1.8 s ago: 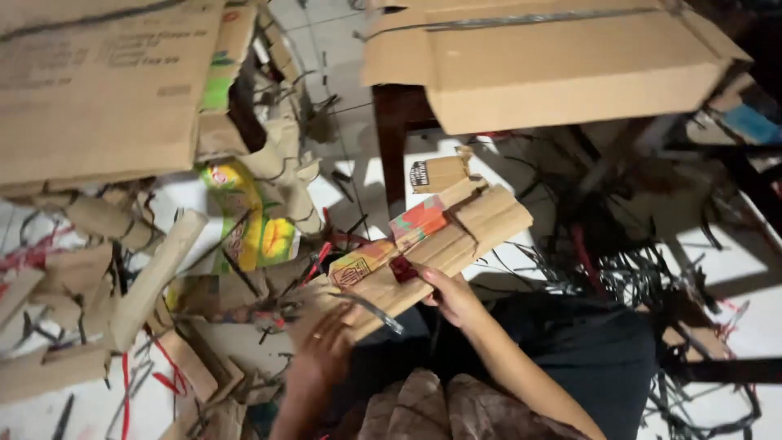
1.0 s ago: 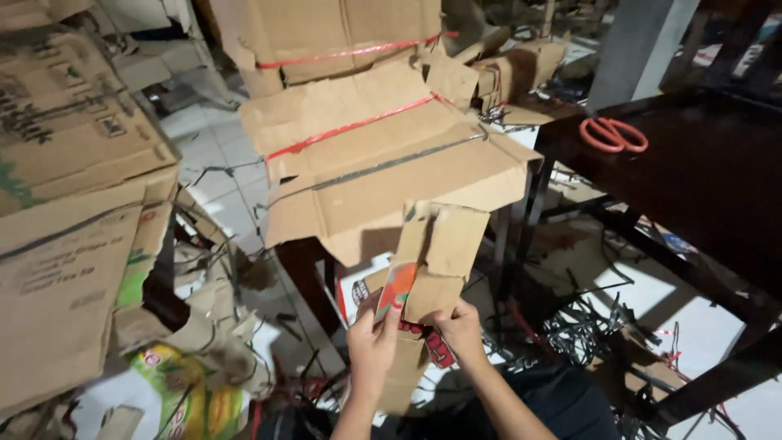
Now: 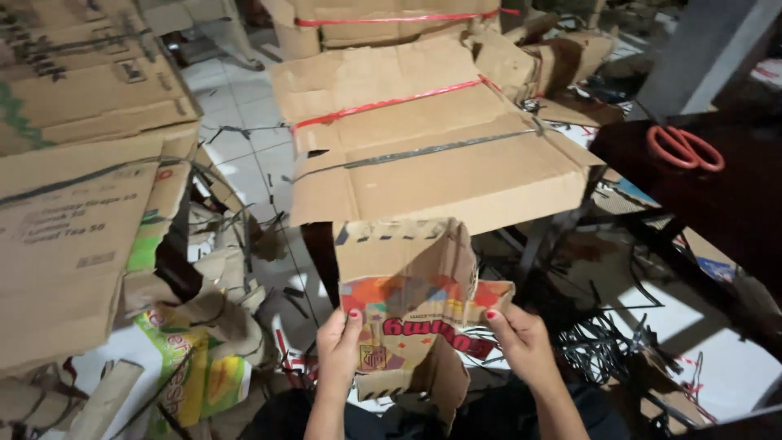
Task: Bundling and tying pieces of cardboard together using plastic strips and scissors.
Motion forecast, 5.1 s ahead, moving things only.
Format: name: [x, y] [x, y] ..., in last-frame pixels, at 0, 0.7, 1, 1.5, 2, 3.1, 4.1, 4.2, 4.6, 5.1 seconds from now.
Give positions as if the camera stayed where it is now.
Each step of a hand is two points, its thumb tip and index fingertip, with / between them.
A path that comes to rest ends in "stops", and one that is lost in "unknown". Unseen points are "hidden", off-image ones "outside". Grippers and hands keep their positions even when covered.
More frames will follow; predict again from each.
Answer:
folded cardboard piece with colorful print: [413, 312] [450, 309] [377, 332] [313, 261] [308, 275] [309, 266] [358, 267] [353, 263] [344, 263] [343, 265]
left hand: [356, 314]/[364, 308] [406, 331]/[391, 302] [356, 357]/[361, 341] [325, 290]/[326, 288] [311, 295]/[323, 316] [307, 303]/[313, 290] [371, 290]/[343, 257] [371, 283]/[344, 257] [361, 284]/[335, 266] [355, 293]/[337, 264]
right hand: [493, 317]/[483, 322] [494, 311]/[497, 294] [454, 309]/[472, 281] [437, 353]/[436, 342] [414, 336]/[413, 330] [381, 260]/[374, 255] [382, 289]/[388, 266] [387, 318]/[386, 297] [371, 332]/[377, 321] [445, 383]/[438, 370]

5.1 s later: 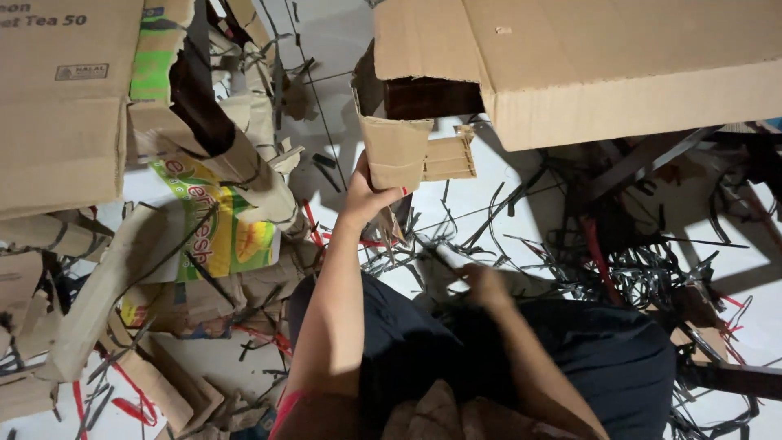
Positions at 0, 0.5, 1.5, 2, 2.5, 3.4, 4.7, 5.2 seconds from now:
folded cardboard piece with colorful print: [395, 153] [399, 162] [404, 161] [400, 161] [390, 162] [396, 181] stops
black plastic tying strip: hidden hidden hidden hidden [485, 232] [518, 249] [609, 285] [573, 252]
left hand: [405, 190]/[388, 151] [418, 194]/[387, 161] [418, 196]/[389, 162] [422, 204]/[381, 167] [416, 196]/[364, 159] [406, 239]/[364, 205] [589, 288]/[578, 318] [516, 271]/[534, 281]
right hand: [466, 289]/[461, 275] [419, 261]/[442, 230] [394, 224]/[412, 202] [404, 221]/[415, 198] [511, 255]/[511, 236] [548, 262]/[549, 251] [636, 296]/[622, 301] [611, 295]/[653, 246]

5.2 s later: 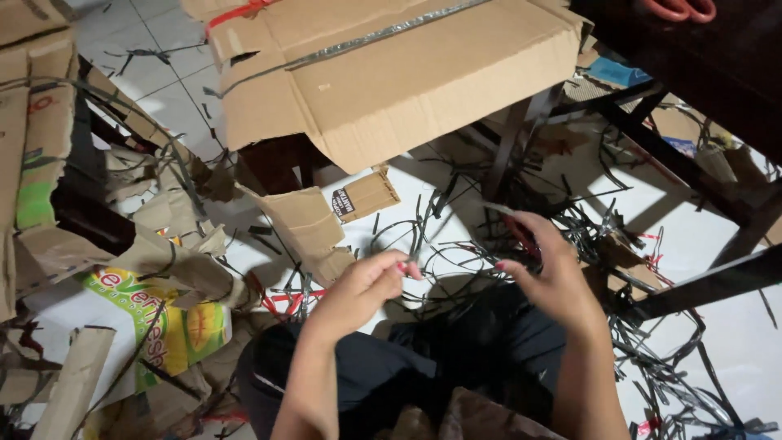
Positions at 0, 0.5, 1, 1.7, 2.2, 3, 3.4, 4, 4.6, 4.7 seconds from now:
folded cardboard piece with colorful print: [305, 230] [305, 230] [316, 196] [305, 193] [302, 198] [314, 215] [308, 212] [296, 223] [295, 216] [296, 217]
black plastic tying strip: [446, 238] [376, 234] [358, 175] [334, 176] [336, 187] [351, 188] [335, 182] [325, 184] stops
left hand: [397, 267]/[418, 271] [297, 235]/[255, 194] [331, 202]/[303, 173] [332, 193]/[296, 170] [338, 203]/[292, 165] [300, 190]/[292, 169] [286, 194]/[272, 183] [281, 174]/[288, 175] [260, 207]/[273, 215] [283, 226]/[302, 235]
right hand: [493, 264]/[510, 215] [382, 239]/[371, 257] [364, 188]/[353, 198] [326, 179]/[330, 164] [334, 202]/[328, 194] [350, 167]/[342, 169] [338, 191]/[330, 177] [303, 201]/[309, 193] [315, 196]/[334, 179] [321, 197]/[335, 183]

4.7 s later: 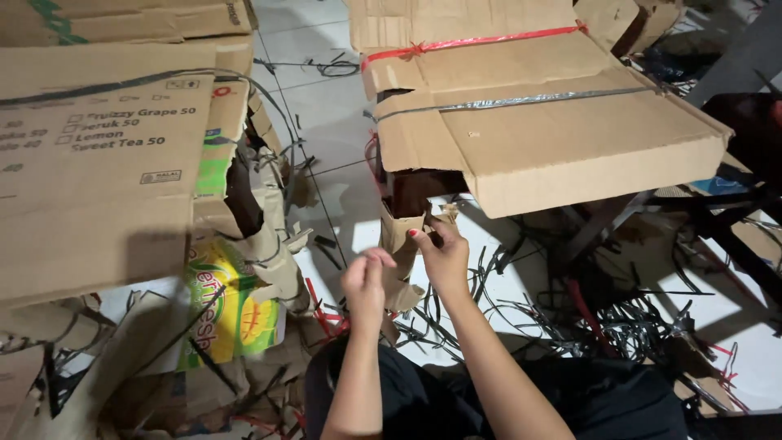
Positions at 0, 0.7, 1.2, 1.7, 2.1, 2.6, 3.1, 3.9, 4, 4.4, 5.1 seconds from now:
black plastic tying strip: [426, 220] [429, 247] [432, 254] [425, 259] [421, 249] [425, 247] [411, 252] [401, 243] [404, 240] [405, 236] [410, 241]
left hand: [376, 252]/[394, 266] [438, 261]/[446, 257] [431, 272]/[447, 267] [421, 272]/[431, 272] [415, 288]/[421, 279] [407, 285]/[409, 282] [386, 263]/[391, 266] [362, 263]/[348, 257] [362, 266]/[348, 257] [395, 269]/[403, 271] [431, 304]/[428, 303]
right hand: [416, 231]/[430, 218] [450, 278]/[446, 275] [455, 275]/[451, 259] [433, 284]/[434, 283] [420, 263]/[410, 258] [418, 263]/[413, 262] [438, 251]/[428, 255] [442, 208]/[442, 210] [441, 200]/[440, 207] [430, 218]/[426, 229] [403, 254]/[419, 240]

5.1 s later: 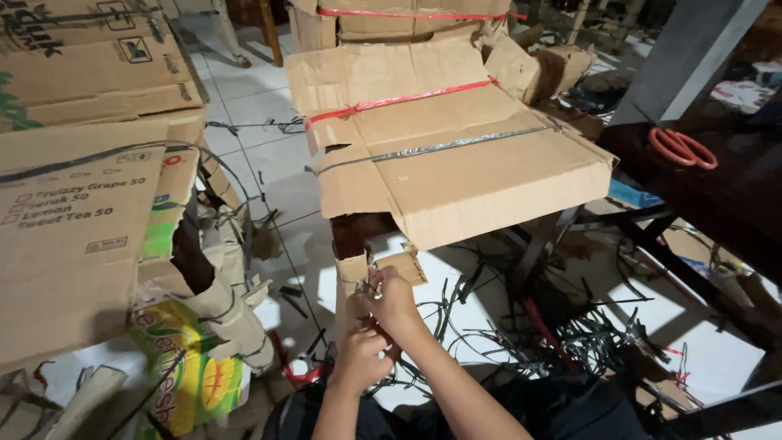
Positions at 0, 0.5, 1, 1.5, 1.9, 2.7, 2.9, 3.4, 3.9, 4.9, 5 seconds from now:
left hand: [394, 347]/[391, 346] [365, 296]/[359, 293] [340, 300]/[348, 294] [348, 293]/[366, 303] [342, 297]/[355, 307] [362, 297]/[354, 294] [362, 302]/[354, 298] [365, 305]/[358, 289] [316, 293]/[335, 297] [313, 292]/[333, 308] [328, 295]/[347, 306]
right hand: [364, 300]/[378, 285] [376, 300]/[369, 296] [385, 290]/[384, 289] [389, 288]/[377, 293] [389, 278]/[385, 299] [365, 307]/[367, 302] [371, 305]/[371, 298] [369, 309]/[367, 303] [409, 285]/[397, 287] [404, 279]/[399, 297] [399, 303]/[394, 315]

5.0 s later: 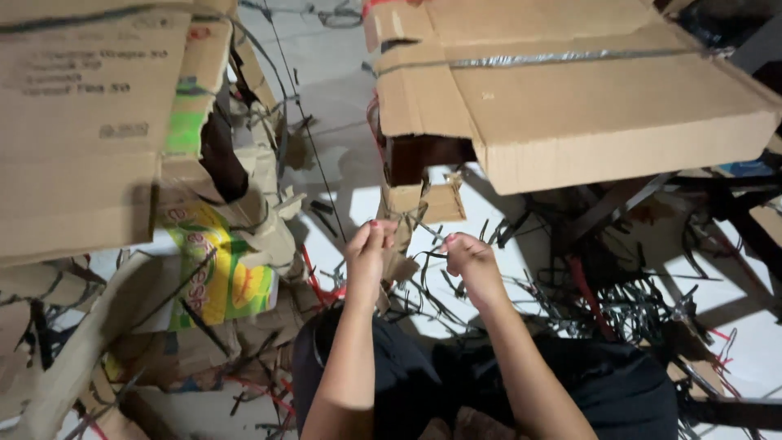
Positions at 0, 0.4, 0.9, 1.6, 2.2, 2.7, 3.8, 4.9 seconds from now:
black plastic tying strip: [413, 221] [399, 210] [408, 215] [406, 215] [379, 240] [380, 217] [405, 212] [379, 237]
left hand: [376, 220]/[394, 235] [408, 228]/[402, 226] [405, 232]/[411, 241] [401, 231]/[411, 242] [383, 247]/[392, 238] [389, 235]/[397, 245] [406, 246]/[411, 263] [375, 268]/[380, 275]
right hand: [449, 241]/[441, 253] [400, 279]/[396, 281] [500, 318]/[503, 316] [542, 320]/[552, 314] [546, 318]/[553, 315] [478, 344]/[487, 345] [658, 411]/[668, 388] outside

